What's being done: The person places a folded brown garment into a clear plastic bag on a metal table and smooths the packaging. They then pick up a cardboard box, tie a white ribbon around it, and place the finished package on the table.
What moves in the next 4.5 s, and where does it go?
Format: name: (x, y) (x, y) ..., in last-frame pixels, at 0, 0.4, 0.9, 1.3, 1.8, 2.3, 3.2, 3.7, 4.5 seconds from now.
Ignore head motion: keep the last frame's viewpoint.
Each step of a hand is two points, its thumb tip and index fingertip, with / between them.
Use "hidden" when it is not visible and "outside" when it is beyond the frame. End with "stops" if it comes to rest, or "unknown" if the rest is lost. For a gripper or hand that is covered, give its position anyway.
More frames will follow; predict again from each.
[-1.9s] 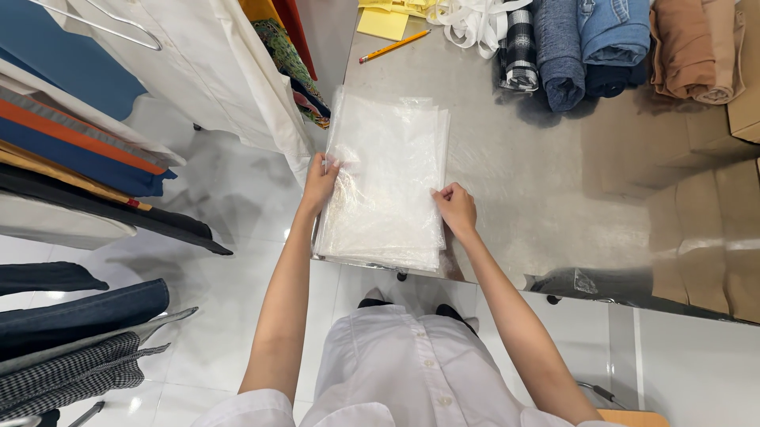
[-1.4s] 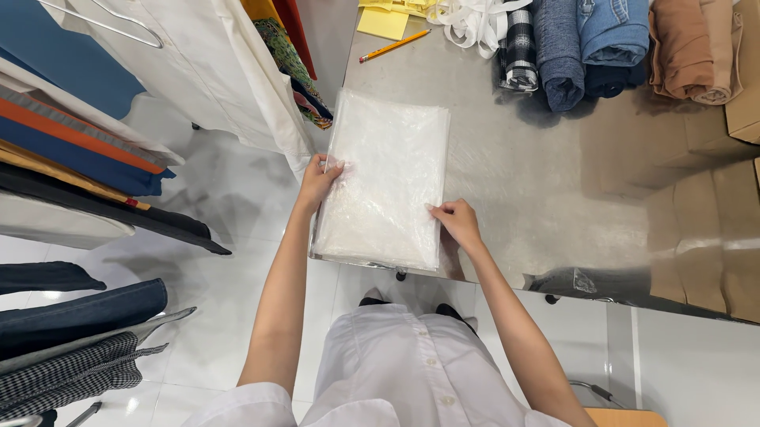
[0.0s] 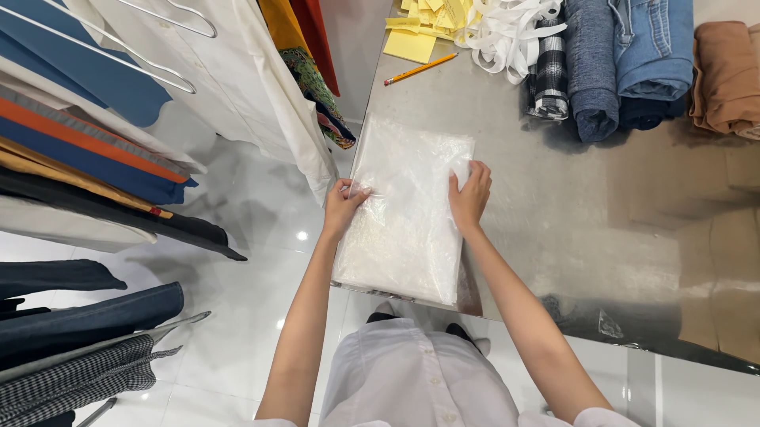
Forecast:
left hand: (367, 191)/(358, 186) (367, 191)/(356, 186) (366, 192)/(355, 186) (367, 193)/(355, 187) (359, 186)/(356, 186) (351, 186)/(356, 189) (355, 188)/(357, 189) (357, 187)/(358, 188) (432, 177)/(433, 155)
right hand: (453, 174)/(469, 163) (456, 170)/(472, 162) (457, 175)/(468, 158) (450, 176)/(451, 164) (462, 165)/(464, 163) (457, 161)/(462, 160) (460, 165)/(468, 162) (436, 170)/(445, 152) (431, 178)/(444, 153)

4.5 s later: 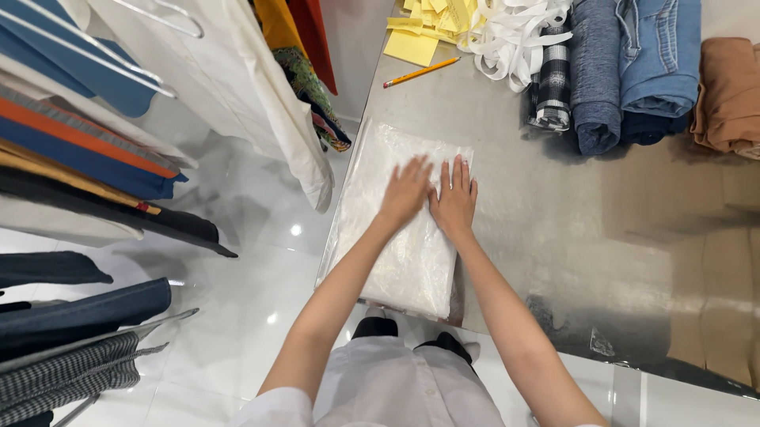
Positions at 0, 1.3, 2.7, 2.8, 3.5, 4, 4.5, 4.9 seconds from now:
left hand: (431, 188)/(433, 164) (359, 218)/(349, 201) (360, 260)/(355, 241) (375, 250)/(370, 235) (748, 357)/(727, 341) outside outside outside
right hand: (430, 187)/(444, 162) (433, 184)/(448, 164) (423, 270)/(434, 242) (453, 268)/(461, 244) outside outside outside outside

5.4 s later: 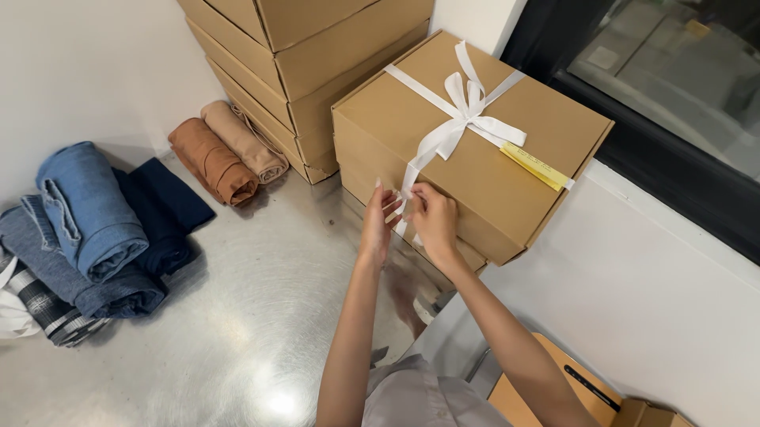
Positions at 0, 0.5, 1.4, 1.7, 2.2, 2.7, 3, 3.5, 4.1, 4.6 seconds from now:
brown cardboard box: (468, 140) (481, 176) (341, 317) (275, 385) (219, 356) (221, 349) stops
white ribbon: (465, 119) (494, 150) (323, 325) (250, 400) (204, 364) stops
yellow paper note: (534, 166) (585, 188) (422, 283) (340, 345) (277, 326) (277, 303) (263, 283) (132, 402) outside outside
left hand: (380, 181)/(393, 191) (431, 188)/(418, 205) outside/(341, 407) outside outside outside outside outside/(136, 405) outside outside
right hand: (413, 197)/(408, 194) (459, 241)/(453, 236) (453, 339)/(435, 327) (419, 352)/(397, 334) (341, 343)/(361, 323) (280, 319)/(278, 304) (281, 300)/(275, 280) (197, 383)/(157, 407) (87, 400)/(64, 383) (78, 334)/(96, 330)

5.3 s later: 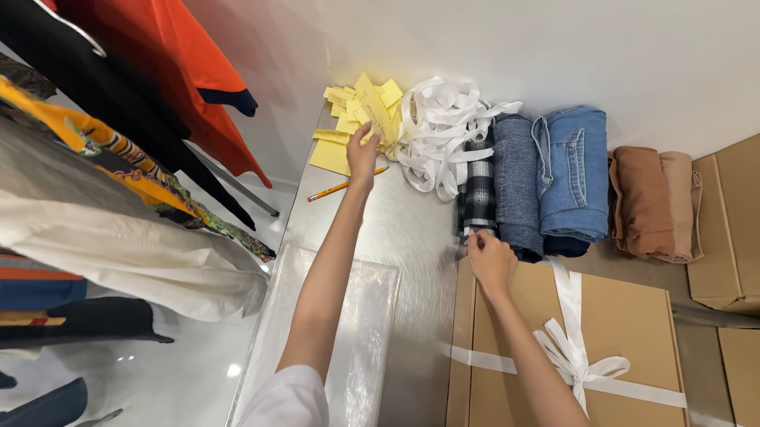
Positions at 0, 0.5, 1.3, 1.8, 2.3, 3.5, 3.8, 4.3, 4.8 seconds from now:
white ribbon: (577, 375) (577, 375) (587, 379) (595, 394) (593, 389) (622, 424) (592, 397) (591, 391) (603, 398)
left hand: (378, 131)/(370, 122) (394, 201)/(392, 192) (554, 361)/(554, 347) (566, 386)/(556, 378) (565, 383)/(556, 381) (545, 392)/(543, 379) (559, 381)/(557, 369) (554, 384)/(558, 368) (583, 403)/(566, 382)
right hand: (475, 238)/(470, 248) (512, 230)/(501, 229) (641, 365)/(629, 360) (611, 384)/(610, 384) (585, 383)/(581, 377) (611, 405)/(639, 407) (571, 394)/(575, 372) (569, 388)/(581, 381) (600, 390)/(588, 369)

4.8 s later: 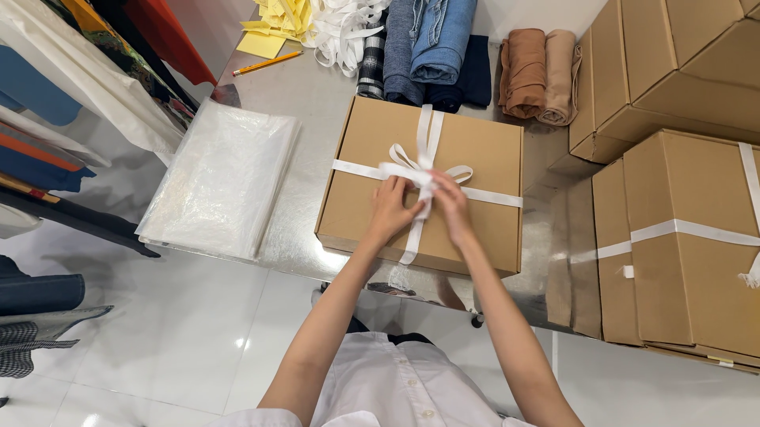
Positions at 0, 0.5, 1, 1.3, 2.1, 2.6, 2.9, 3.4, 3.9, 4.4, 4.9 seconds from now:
white ribbon: (422, 179) (436, 182) (435, 184) (430, 184) (441, 183) (442, 183) (443, 184) (434, 184) (442, 185) (438, 197) (461, 186)
left hand: (424, 203)/(412, 190) (422, 201)/(411, 198) (415, 198)/(409, 199) (417, 198)/(410, 196) (416, 197)/(413, 194) (408, 196)/(406, 192) (419, 198)/(411, 191) (423, 201)/(425, 189) (425, 207)/(420, 194) (423, 213)/(428, 208) (414, 204)/(415, 196)
right hand: (432, 187)/(426, 174) (551, 180)/(547, 165) (528, 195)/(545, 188) (496, 197)/(504, 186) (504, 200)/(496, 193) (576, 222)/(587, 218) (514, 211)/(548, 189) (429, 194)/(441, 182) (478, 173)/(475, 174) (440, 171)/(429, 177) (505, 177)/(479, 165)

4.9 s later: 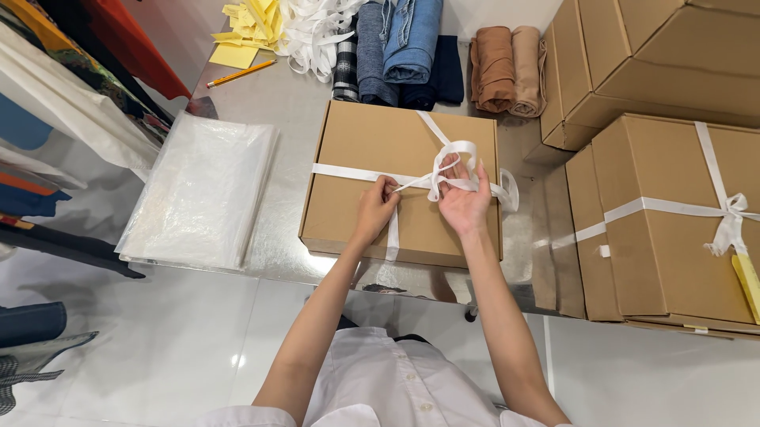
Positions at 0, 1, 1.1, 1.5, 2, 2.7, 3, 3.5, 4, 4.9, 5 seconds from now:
white ribbon: (439, 176) (455, 180) (451, 183) (433, 186) (427, 180) (429, 191) (425, 188) (430, 179) (426, 190) (430, 186) (429, 195)
left hand: (395, 196)/(396, 188) (447, 203)/(440, 213) (439, 206)/(431, 217) (437, 187)/(438, 195) (422, 186)/(427, 184) (425, 197)/(428, 205) (417, 188)/(419, 197) (359, 178)/(362, 174) (426, 207)/(419, 202) (318, 161)/(327, 164) (320, 152)/(323, 158)
right hand: (480, 163)/(455, 154) (486, 164)/(460, 158) (474, 164)/(454, 160) (430, 185)/(427, 185) (472, 179)/(464, 176) (428, 199)/(431, 195) (437, 189)/(433, 189) (482, 178)/(479, 187) (435, 186)/(432, 197) (591, 189)/(580, 181) (579, 182)/(586, 176)

